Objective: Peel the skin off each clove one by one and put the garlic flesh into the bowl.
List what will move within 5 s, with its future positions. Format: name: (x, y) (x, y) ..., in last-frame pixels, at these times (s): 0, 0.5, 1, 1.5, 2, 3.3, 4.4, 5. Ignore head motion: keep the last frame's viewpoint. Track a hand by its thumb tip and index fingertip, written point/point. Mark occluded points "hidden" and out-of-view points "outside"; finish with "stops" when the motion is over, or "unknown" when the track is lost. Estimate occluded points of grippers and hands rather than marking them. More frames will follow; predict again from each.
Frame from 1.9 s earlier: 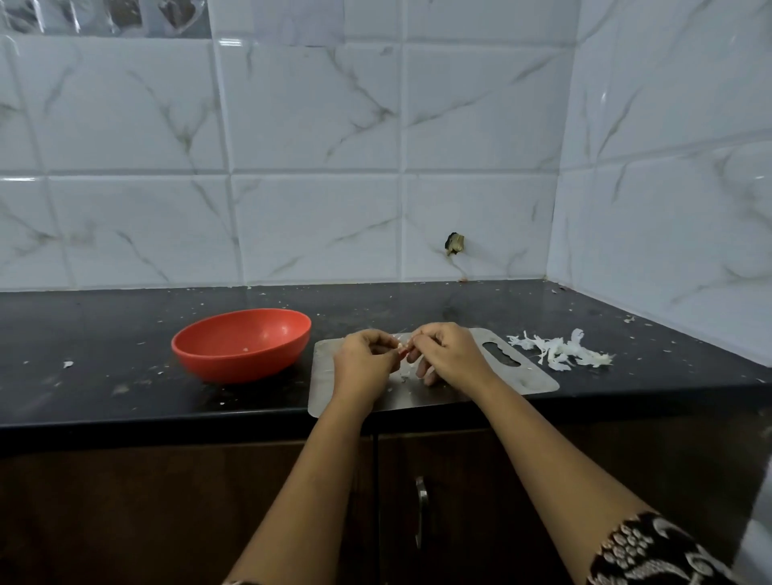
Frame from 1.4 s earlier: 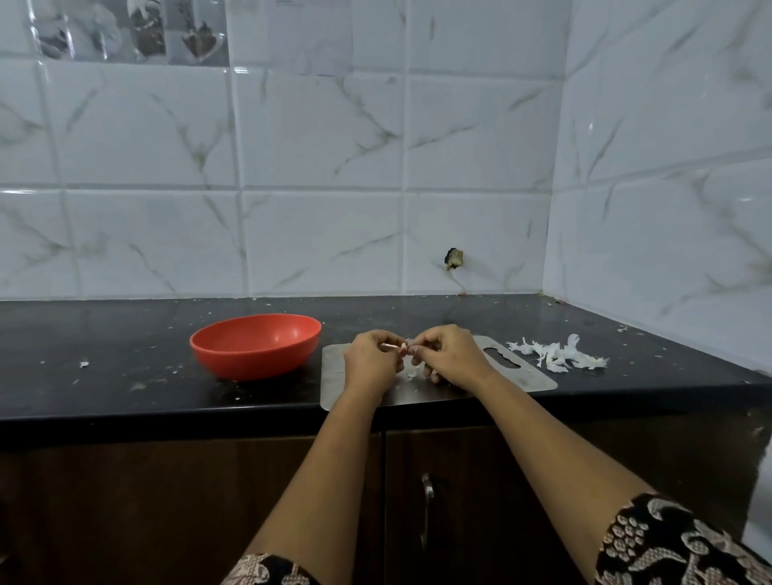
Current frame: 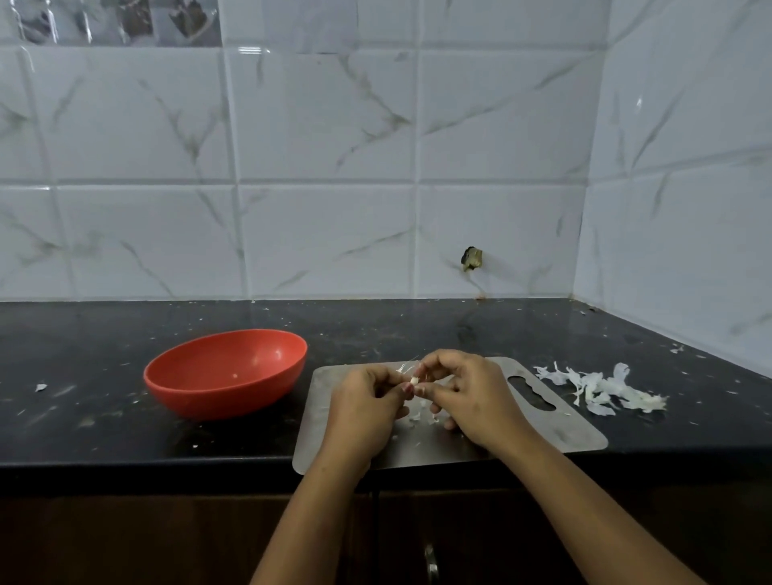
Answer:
left hand: (407, 384)/(416, 385) (405, 389)/(419, 387) (404, 388)/(415, 386) (407, 385)/(416, 369) (413, 385)/(422, 372) (411, 388)/(421, 374) (406, 379)/(416, 371) (403, 378)/(402, 377)
right hand: (415, 384)/(413, 378) (412, 384)/(420, 386) (411, 384)/(419, 389) (415, 378)/(420, 387) (414, 377)/(408, 373) (412, 380)/(416, 378) (414, 383)/(415, 393) (434, 377)/(419, 381)

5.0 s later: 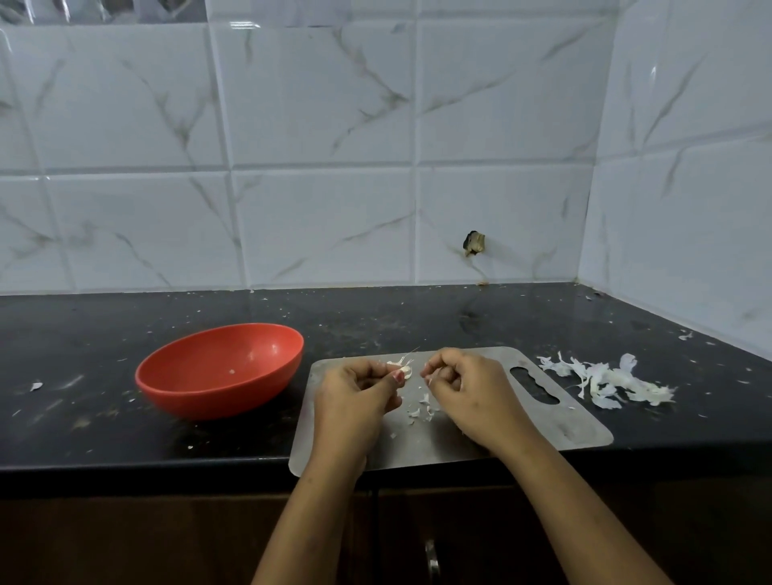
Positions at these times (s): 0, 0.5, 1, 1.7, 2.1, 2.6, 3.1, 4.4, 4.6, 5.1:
small garlic clove: (403, 375) (406, 374) (414, 378) (416, 374) (423, 369) (423, 364) (431, 354) (422, 366) stops
left hand: (401, 374)/(401, 373) (399, 375)/(405, 380) (407, 378)/(412, 382) (409, 371)/(417, 392) (411, 376)/(417, 393) (421, 372)/(427, 377) (426, 356)/(420, 379) (417, 357)/(407, 389) (419, 360)/(407, 385) (415, 354)/(415, 393)
right hand: (434, 372)/(419, 377) (442, 371)/(414, 374) (413, 378)/(411, 372) (418, 365)/(412, 381) (422, 360)/(422, 391) (421, 359)/(419, 389) (430, 354)/(423, 381) (417, 369)/(417, 379) stops

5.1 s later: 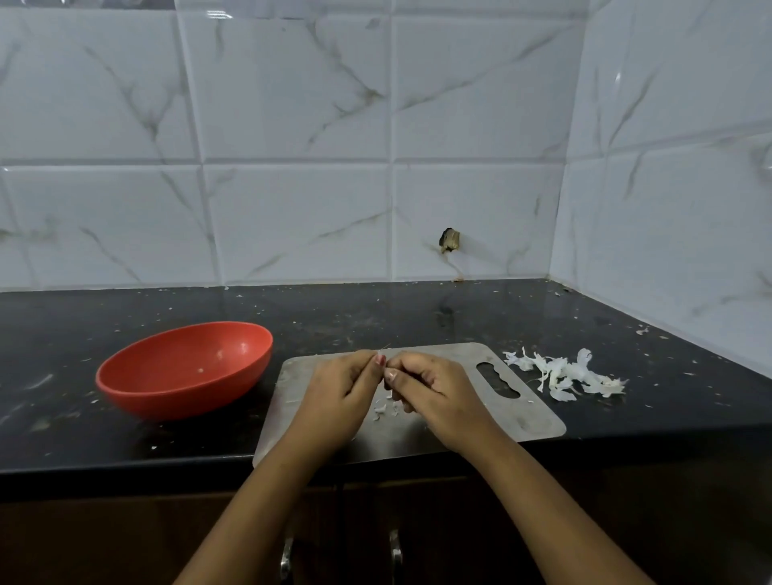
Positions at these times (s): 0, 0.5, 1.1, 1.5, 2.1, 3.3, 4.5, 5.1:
left hand: (379, 352)/(378, 390) (393, 369)/(387, 385) (384, 362)/(384, 365) (391, 363)/(396, 359) (372, 386)/(374, 386) (378, 365)/(370, 393) (375, 373)/(383, 365) (378, 372)/(387, 372)
right hand: (386, 368)/(380, 387) (397, 362)/(401, 382) (396, 357)/(390, 377) (396, 358)/(393, 383) (401, 352)/(403, 377) (385, 372)/(382, 394) (384, 367)/(380, 384) (390, 372)/(383, 384)

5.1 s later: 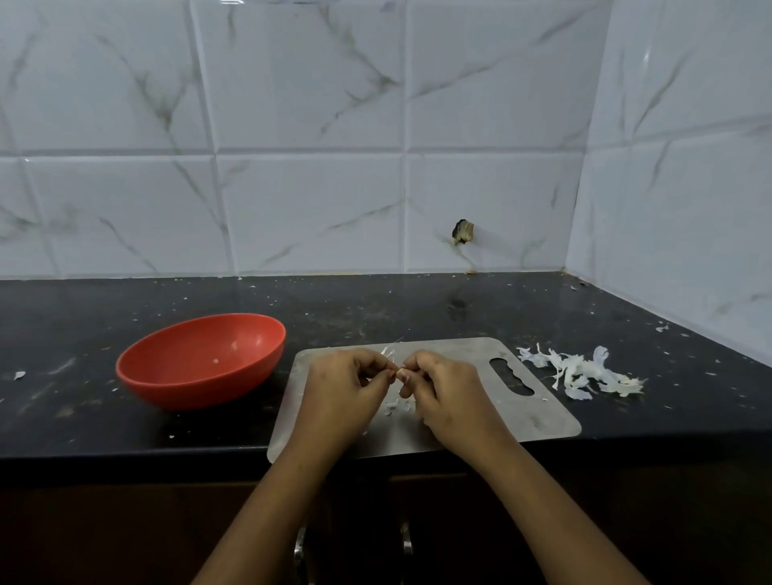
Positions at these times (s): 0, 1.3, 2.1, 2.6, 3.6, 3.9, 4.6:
small garlic clove: (397, 373) (414, 356) (411, 359) (269, 323) hidden hidden hidden
left hand: (390, 367)/(400, 367) (391, 389)/(382, 388) (319, 388)/(351, 376) (164, 352)/(178, 324) (303, 380)/(309, 377) (339, 385)/(343, 388) (363, 374)/(358, 366)
right hand: (402, 367)/(395, 379) (419, 356)/(410, 358) (418, 358)/(408, 362) (268, 320)/(270, 324) (371, 350)/(380, 363) (382, 369)/(377, 368) (369, 368)/(360, 365)

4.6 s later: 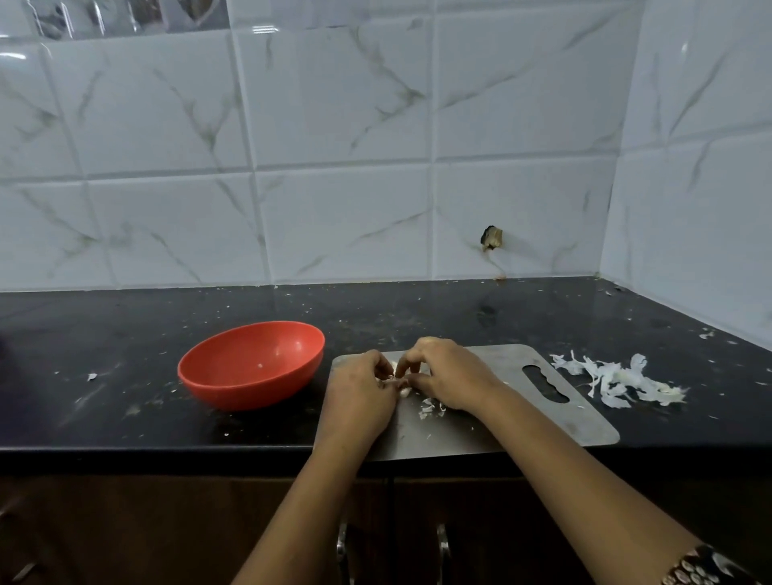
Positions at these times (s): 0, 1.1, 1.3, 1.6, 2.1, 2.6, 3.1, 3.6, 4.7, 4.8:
small garlic clove: (402, 380) (451, 369) (445, 383) (438, 385) (444, 384) (437, 388) (435, 370) (423, 360) (424, 365) (424, 367)
left hand: (398, 379)/(393, 372) (426, 375)/(429, 368) (426, 380)/(434, 374) (417, 378)/(430, 375) (416, 373)/(429, 370) (415, 374)/(428, 369) (428, 371)/(433, 367) (424, 360)/(420, 360) (413, 366)/(416, 375) (413, 368)/(416, 377)
right hand: (403, 374)/(394, 371) (446, 371)/(442, 366) (451, 376)/(443, 378) (443, 378)/(436, 375) (451, 371)/(452, 384) (453, 373)/(444, 380) (441, 365)/(436, 372) (424, 361)/(413, 360) (430, 365)/(420, 363) (430, 364)/(419, 360)

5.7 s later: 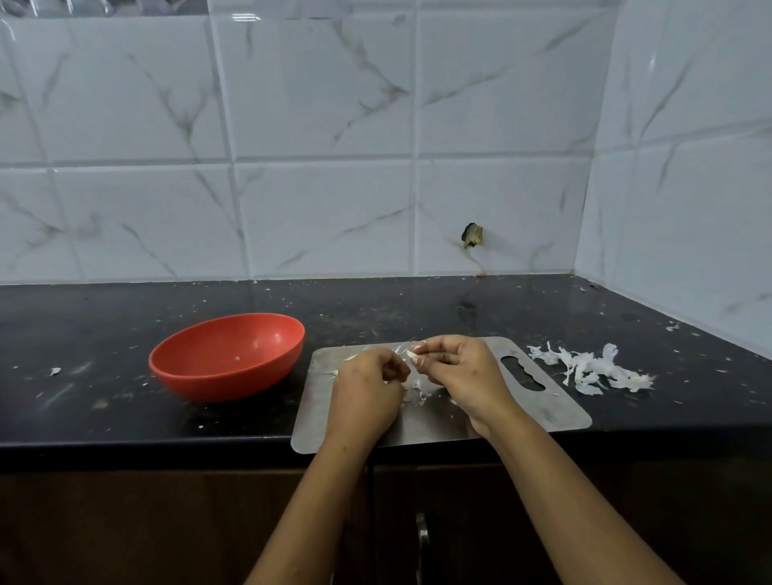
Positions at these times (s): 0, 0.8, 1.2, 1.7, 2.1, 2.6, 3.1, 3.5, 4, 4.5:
left hand: (391, 384)/(412, 376) (399, 359)/(400, 361) (401, 357)/(405, 365) (397, 362)/(407, 354) (402, 353)/(416, 358) (399, 354)/(406, 363) (398, 358)/(405, 366) (391, 361)/(401, 368) (400, 356)/(405, 363) (394, 362)/(400, 370)

